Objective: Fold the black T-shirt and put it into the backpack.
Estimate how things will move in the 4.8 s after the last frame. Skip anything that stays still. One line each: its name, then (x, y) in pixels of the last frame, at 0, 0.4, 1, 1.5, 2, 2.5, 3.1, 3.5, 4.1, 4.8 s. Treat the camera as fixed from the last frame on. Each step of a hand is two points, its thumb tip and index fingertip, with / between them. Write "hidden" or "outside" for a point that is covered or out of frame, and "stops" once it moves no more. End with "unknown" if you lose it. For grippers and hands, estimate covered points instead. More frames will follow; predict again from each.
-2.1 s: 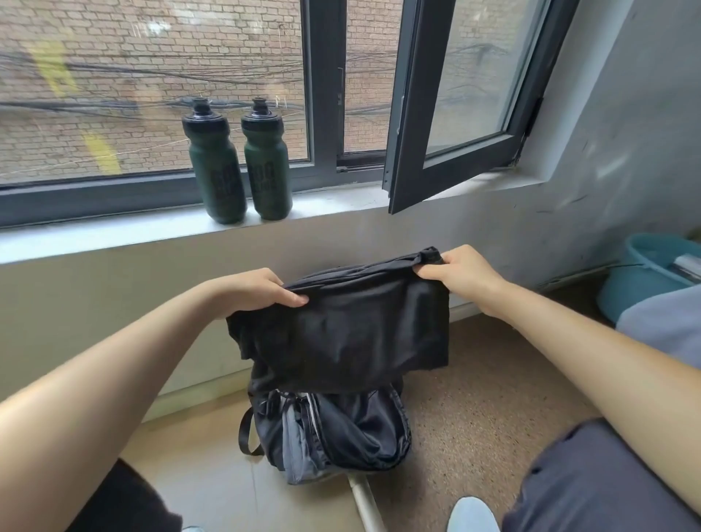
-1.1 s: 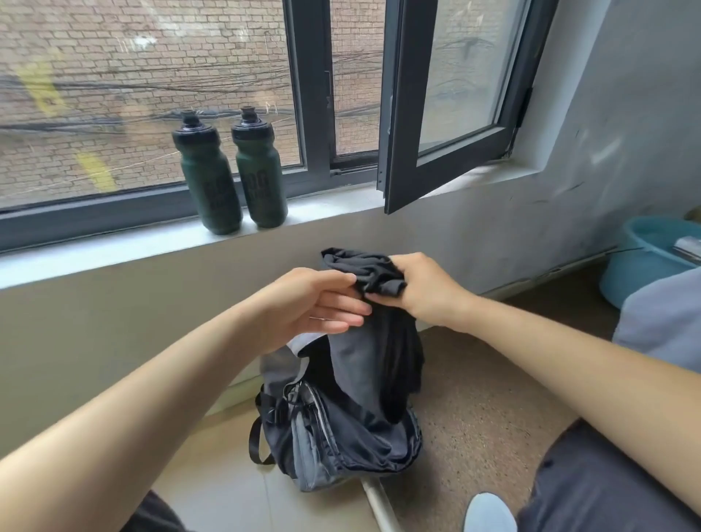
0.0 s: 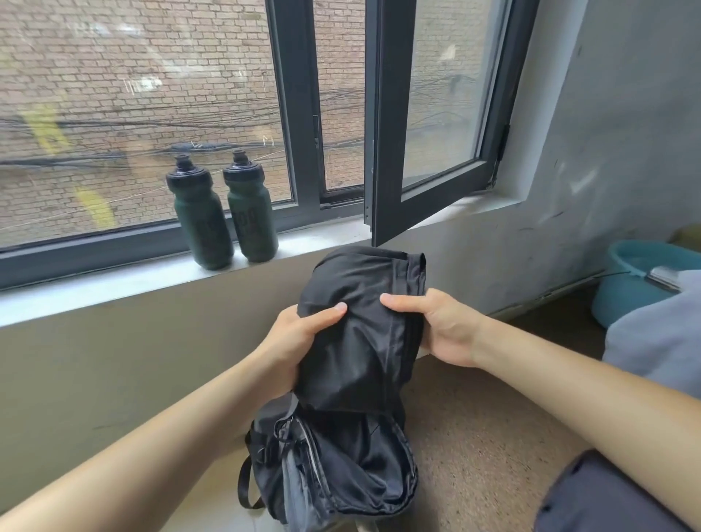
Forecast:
black T-shirt: (359, 327) (340, 313) (321, 371) (348, 368) (362, 373) (370, 343) (338, 371) (338, 401) (347, 383) (392, 458)
gray and black backpack: (329, 450) (329, 450) (329, 450) (329, 450) (329, 450) (329, 450) (329, 450) (313, 395) (288, 429) (360, 435)
left hand: (349, 307)/(350, 305) (328, 308)/(322, 301) (325, 345)/(316, 337) (335, 333)/(322, 342) (344, 321)/(357, 338) (373, 368)/(359, 325) (338, 375)/(317, 357) (327, 402)/(312, 398) (333, 388)/(323, 370) (368, 464)/(368, 446)
right hand: (378, 303)/(369, 292) (378, 304)/(400, 265) (359, 358)/(361, 346) (351, 343)/(372, 348) (367, 362)/(361, 342) (373, 298)/(364, 308) (391, 391)/(397, 393) (382, 440)/(394, 453) (413, 454)/(431, 462) (415, 501)/(440, 466)

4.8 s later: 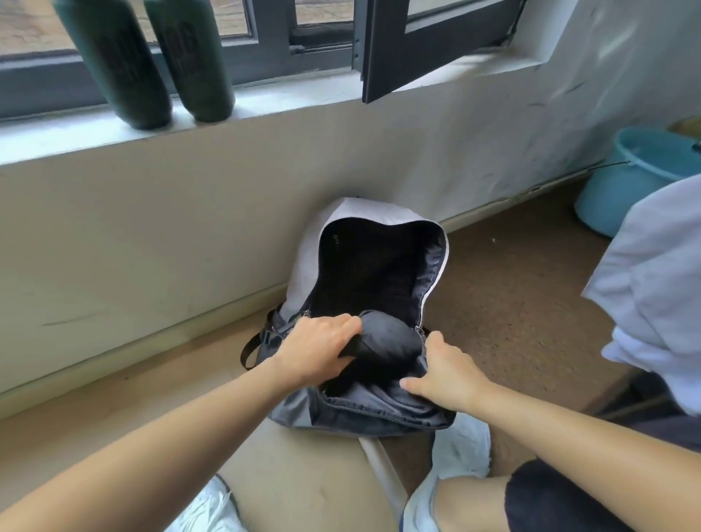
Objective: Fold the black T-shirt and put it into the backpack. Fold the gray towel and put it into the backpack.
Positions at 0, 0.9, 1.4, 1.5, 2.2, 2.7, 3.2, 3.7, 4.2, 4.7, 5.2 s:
black T-shirt: (378, 342) (374, 293) (333, 347) (326, 343) (324, 365) (318, 380) hidden hidden hidden hidden hidden
gray and black backpack: (361, 318) (356, 317) (350, 323) (346, 318) (353, 349) (353, 355) (346, 338) (336, 329) (260, 300) (251, 302) (290, 330)
left hand: (354, 348)/(353, 332) (316, 391)/(318, 372) (270, 410)/(287, 398) (257, 407)/(270, 396) (267, 462)/(277, 448) (265, 479)/(273, 464) (286, 434)/(293, 419) (270, 399)/(284, 389) (242, 340)/(240, 338) (283, 294)/(263, 334) (440, 273)/(425, 279)
right hand: (400, 379)/(426, 348) (412, 298)/(416, 298) (344, 360)/(341, 336) (342, 352)/(347, 341) (328, 366)/(317, 337) (337, 386)/(316, 388) (367, 310)/(357, 293) (391, 211)/(394, 217) (302, 158)/(294, 165) (293, 240)/(285, 187) (454, 297)/(447, 289)

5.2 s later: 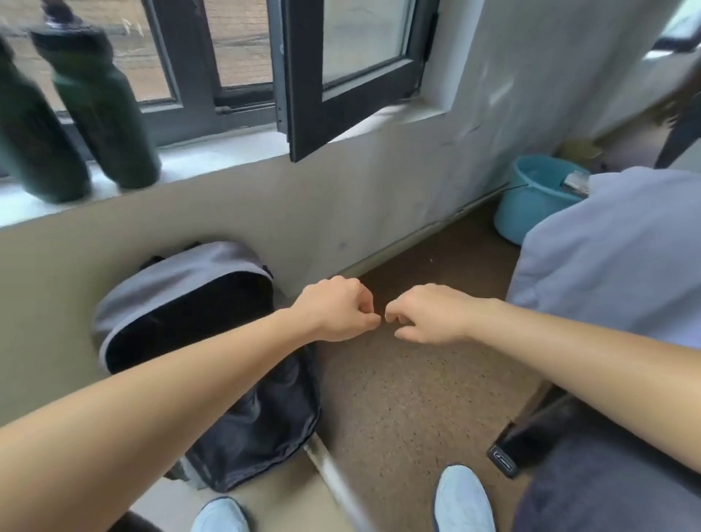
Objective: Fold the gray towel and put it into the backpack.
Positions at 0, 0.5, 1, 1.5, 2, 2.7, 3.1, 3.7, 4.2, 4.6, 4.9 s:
gray towel: (608, 258) (608, 258) (590, 249) (552, 224) (410, 221) (312, 364) (334, 341) (329, 304) (330, 292) (325, 322) (343, 318)
left hand: (380, 314)/(368, 320) (478, 283)/(487, 295) (691, 264)/(637, 239) (632, 124)/(624, 135) (415, 101)/(423, 126) (407, 282)/(401, 282) (281, 232)/(259, 240) (212, 265)/(193, 272) (238, 245)/(222, 265) (306, 240)/(305, 255) (349, 243)/(354, 251)
right hand: (395, 333)/(390, 325) (543, 271)/(548, 276) outside outside (656, 247)/outside (378, 313)/(362, 294) (367, 344)/(358, 338) (415, 242)/(443, 254) (417, 227)/(420, 239) (369, 238)/(365, 235) (347, 246)/(334, 239)

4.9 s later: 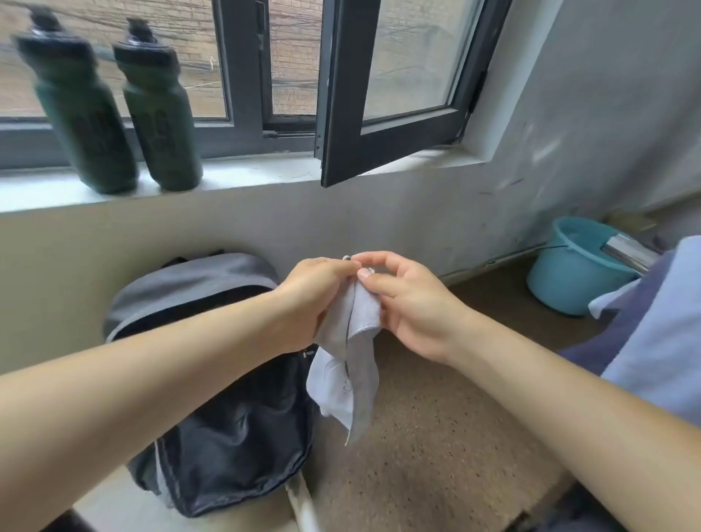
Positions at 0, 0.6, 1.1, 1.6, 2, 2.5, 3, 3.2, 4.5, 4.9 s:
gray towel: (348, 351) (331, 357) (344, 366) (342, 381) (400, 354) (389, 331) (401, 321) (411, 317) (390, 315) (359, 285)
left hand: (364, 272)/(367, 281) (339, 302)/(365, 257) (341, 297)/(351, 256) (352, 303)/(368, 261) (360, 354)/(371, 341) (394, 313)/(373, 308) (340, 278)/(347, 276) (380, 308)/(393, 310) (302, 281)/(309, 281) (278, 234)/(273, 237)
right hand: (360, 275)/(349, 266) (367, 287)/(366, 273) (350, 295)/(354, 290) (351, 305)/(359, 298) (403, 260)/(398, 258) (410, 248)/(404, 241) (438, 230)/(434, 231) (434, 227)/(434, 231) (487, 235)/(487, 237) (468, 243)/(469, 246)

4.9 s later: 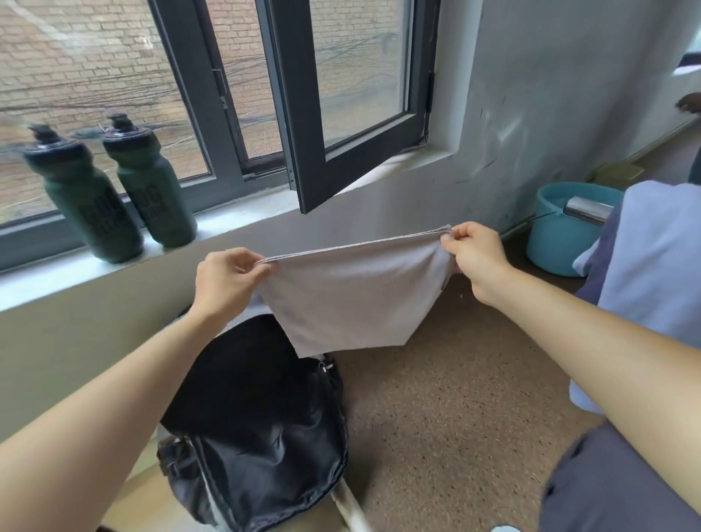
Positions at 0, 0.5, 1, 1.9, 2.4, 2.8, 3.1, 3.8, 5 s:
gray towel: (353, 294) (350, 328) (343, 353) (359, 343) (352, 318) (372, 313) (387, 314) (387, 319) (351, 335)
left hand: (272, 264)/(267, 268) (312, 255)/(299, 267) (343, 274)/(338, 284) (372, 318)/(363, 298) (315, 314)/(321, 322) (316, 375)/(325, 364) (315, 372)/(320, 359) (309, 328)/(309, 335) (305, 277)/(314, 279)
right hand: (443, 235)/(443, 237) (382, 249)/(388, 258) (362, 282)/(352, 286) (367, 278)/(363, 274) (376, 257)/(372, 255) (404, 241)/(401, 239) (434, 245)/(430, 242) (449, 245)/(453, 255) (348, 306)/(359, 292)

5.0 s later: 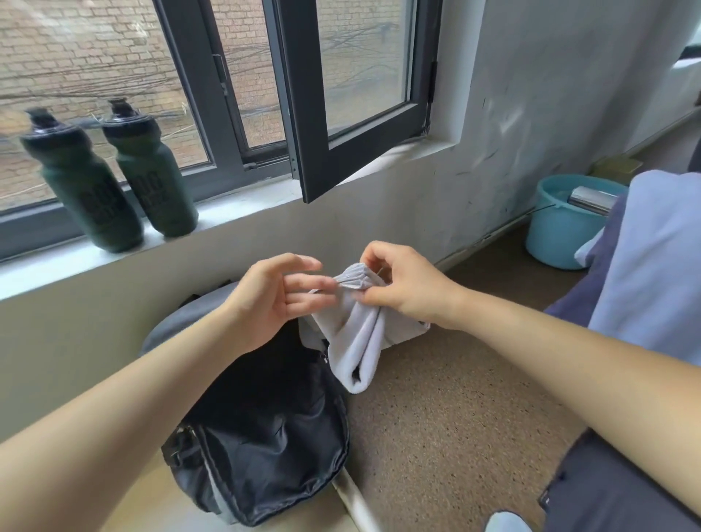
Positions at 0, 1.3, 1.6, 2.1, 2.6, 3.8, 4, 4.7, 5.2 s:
gray and black backpack: (252, 406) (252, 406) (252, 406) (252, 406) (252, 406) (244, 402) (248, 401) (264, 392) (265, 387)
gray towel: (356, 324) (373, 283) (371, 271) (351, 269) (352, 298) (247, 367) (245, 393) (287, 390) (276, 399)
left hand: (310, 266)/(318, 268) (338, 293)/(326, 295) (343, 271)/(355, 267) (325, 283)/(330, 261) (292, 264)/(314, 278) (257, 375)/(248, 351) (250, 400)/(242, 379) (279, 408)/(283, 378) (282, 415)/(277, 392)
right hand: (354, 295)/(364, 280) (389, 230)/(384, 243) (398, 223)/(382, 231) (387, 272)/(372, 246) (393, 280)/(386, 282) (310, 388)/(336, 372) (304, 404)/(326, 401) (338, 415)/(332, 404) (342, 393)/(332, 387)

